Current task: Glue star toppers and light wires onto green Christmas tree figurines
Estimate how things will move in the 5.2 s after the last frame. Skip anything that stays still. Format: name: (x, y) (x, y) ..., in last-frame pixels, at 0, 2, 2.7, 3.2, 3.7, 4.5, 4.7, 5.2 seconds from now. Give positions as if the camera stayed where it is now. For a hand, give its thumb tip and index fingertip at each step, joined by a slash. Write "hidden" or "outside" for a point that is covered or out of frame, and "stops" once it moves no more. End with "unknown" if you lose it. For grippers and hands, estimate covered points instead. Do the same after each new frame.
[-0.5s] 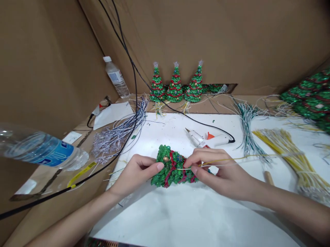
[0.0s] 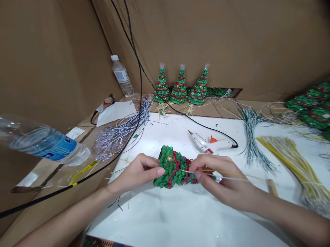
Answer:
yellow and white light wire: (209, 172) (210, 164) (200, 172) (206, 170) (188, 171) (185, 169) stops
right hand: (197, 174)/(191, 177) (201, 163)/(201, 177) (206, 168)/(212, 177) (226, 169)/(222, 171) (200, 173)/(196, 182) (192, 170)/(190, 174) (192, 171)/(187, 177) (191, 172)/(189, 177)

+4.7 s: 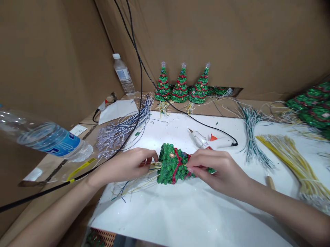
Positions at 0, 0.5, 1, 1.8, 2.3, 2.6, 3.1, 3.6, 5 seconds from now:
wooden-handled awl: (270, 183) (270, 183) (273, 182) (275, 180) (236, 191) (193, 182) (218, 179) hidden (206, 159)
left hand: (148, 164)/(153, 167) (147, 162)/(153, 166) (160, 161)/(155, 170) (160, 165)/(161, 170) (161, 167)/(163, 173) (162, 167)/(164, 173) (161, 167)/(164, 173) (161, 167)/(163, 174) (160, 169)/(160, 175)
right hand: (192, 167)/(188, 172) (192, 167)/(190, 172) (208, 164)/(205, 167) (271, 169)/(273, 179) (244, 183)/(235, 194) (212, 189)/(196, 196) (220, 174)/(207, 179) unknown

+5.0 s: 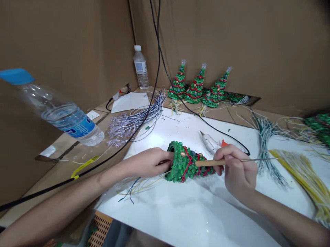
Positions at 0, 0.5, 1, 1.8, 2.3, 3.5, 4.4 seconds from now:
wooden-handled awl: (223, 163) (224, 166) (226, 169) (216, 153) (216, 157) (285, 208) (285, 208)
white hot glue gun: (213, 145) (213, 145) (213, 145) (213, 145) (213, 145) (213, 145) (220, 149)
left hand: (170, 165)/(169, 171) (170, 165)/(169, 171) (171, 164)/(169, 171) (171, 165)/(170, 171) (172, 165)/(169, 171) (171, 162)/(166, 167) (172, 159)/(165, 164)

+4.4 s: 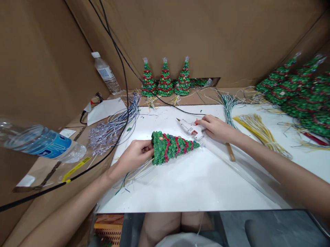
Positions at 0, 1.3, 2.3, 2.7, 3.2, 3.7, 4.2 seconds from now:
white hot glue gun: (193, 129) (204, 129) (203, 131) (204, 135) stops
right hand: (207, 129)/(195, 124) (204, 144)/(208, 146) (205, 147)/(212, 149) (208, 148)/(212, 148) (207, 147)/(210, 149) (206, 148)/(211, 150) (203, 149)/(212, 149)

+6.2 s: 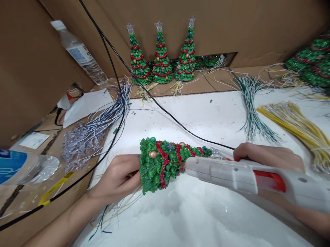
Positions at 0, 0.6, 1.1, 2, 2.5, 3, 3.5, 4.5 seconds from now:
white hot glue gun: (250, 179) (250, 178) (251, 184) (244, 142) (224, 135) (220, 131) stops
left hand: (142, 164)/(138, 182) (143, 163)/(138, 180) (142, 163)/(138, 182) (142, 164)/(140, 180) (141, 164)/(141, 179) (143, 164)/(143, 177) (142, 165)/(145, 176) (142, 164)/(147, 172)

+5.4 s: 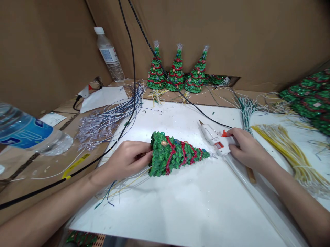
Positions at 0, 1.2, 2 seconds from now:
left hand: (151, 151)/(147, 162) (145, 141)/(145, 153) (139, 136)/(141, 150)

